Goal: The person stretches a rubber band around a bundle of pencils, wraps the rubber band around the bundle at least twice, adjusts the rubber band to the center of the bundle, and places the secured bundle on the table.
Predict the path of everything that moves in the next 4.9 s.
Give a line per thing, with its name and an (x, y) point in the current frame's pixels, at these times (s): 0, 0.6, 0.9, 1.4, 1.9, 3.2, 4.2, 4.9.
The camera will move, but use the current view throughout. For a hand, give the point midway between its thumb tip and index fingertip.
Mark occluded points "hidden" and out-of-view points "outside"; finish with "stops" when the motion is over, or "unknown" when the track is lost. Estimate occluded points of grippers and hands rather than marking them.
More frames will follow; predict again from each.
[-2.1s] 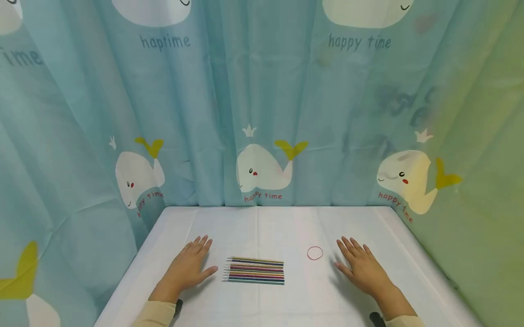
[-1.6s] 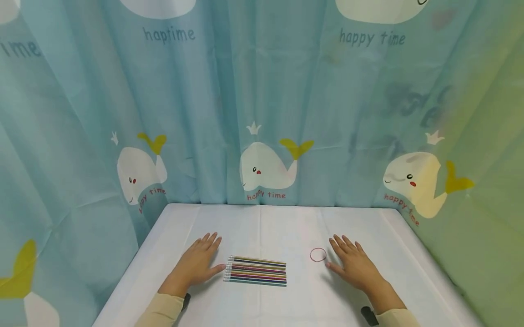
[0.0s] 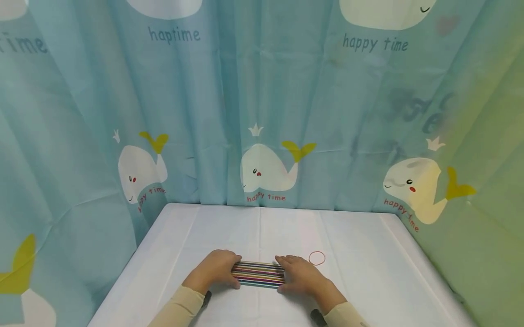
bundle of colored pencils: (257, 274) (257, 276) (256, 277) (255, 279) (255, 280) (255, 281) (262, 253) (265, 246)
left hand: (239, 275) (239, 277) (238, 280) (239, 283) (239, 284) (240, 285) (251, 249) (253, 244)
right hand: (277, 274) (273, 275) (272, 276) (270, 277) (269, 280) (271, 287) (272, 254) (301, 223)

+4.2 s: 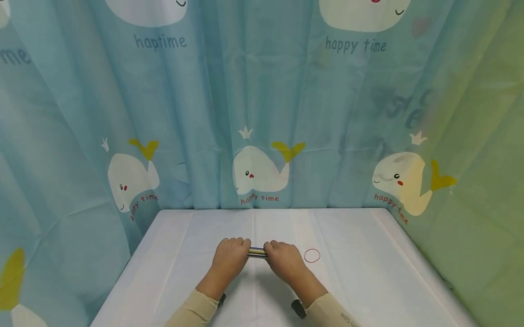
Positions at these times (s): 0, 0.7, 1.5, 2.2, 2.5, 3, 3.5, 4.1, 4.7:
bundle of colored pencils: (256, 253) (259, 246) (250, 243) (246, 243) (246, 243) (246, 244) (251, 249) (256, 242) (257, 235)
red rubber band: (312, 255) (312, 255) (308, 250) (305, 245) (317, 240) (305, 244) (285, 249) (269, 253) (260, 250)
left hand: (245, 249) (247, 244) (239, 243) (236, 242) (235, 243) (235, 243) (243, 247) (246, 241) (244, 239)
right hand: (267, 254) (294, 222) (300, 243) (308, 244) (318, 230) (295, 236) (273, 242) (263, 242) (250, 262)

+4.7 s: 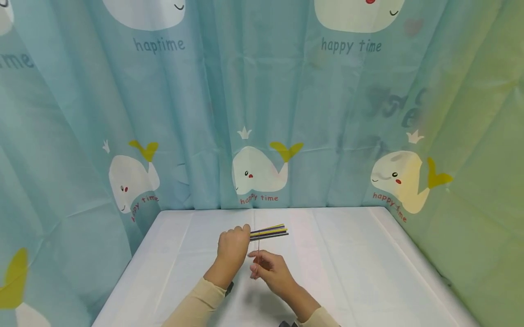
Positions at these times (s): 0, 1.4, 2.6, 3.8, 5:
bundle of colored pencils: (256, 234) (258, 254) (261, 234) (253, 239) (256, 242)
red rubber band: (259, 248) hidden (277, 231) (269, 240) (272, 243)
left hand: (244, 238) (252, 246) (249, 242) (246, 232) (250, 243)

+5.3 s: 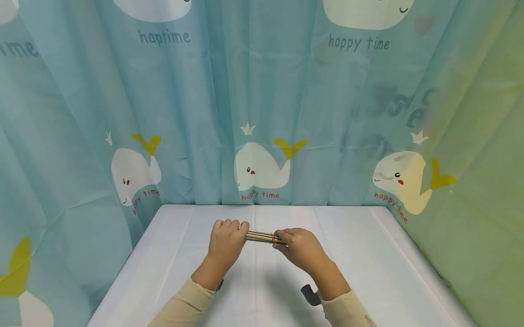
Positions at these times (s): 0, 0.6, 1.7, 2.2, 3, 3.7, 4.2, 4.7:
bundle of colored pencils: (257, 236) (266, 242) (268, 242) (268, 244) (262, 241) (266, 245) (266, 248) (270, 254)
red rubber band: (273, 239) (275, 243) (278, 243) (273, 244) (266, 240) (268, 245) (267, 248) (271, 254)
left hand: (244, 232) (253, 239) (253, 241) (252, 242) (250, 239) (255, 244) (255, 246) (263, 257)
right hand: (275, 243) (275, 245) (284, 245) (277, 246) (270, 244) (269, 248) (270, 250) (282, 266)

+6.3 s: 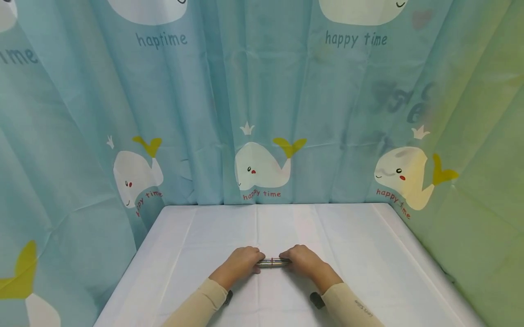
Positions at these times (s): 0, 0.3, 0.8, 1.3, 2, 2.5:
left hand: (260, 268) (258, 270) (253, 255) (246, 239) (257, 243) (262, 260)
right hand: (283, 266) (285, 266) (295, 252) (306, 237) (283, 246) (282, 262)

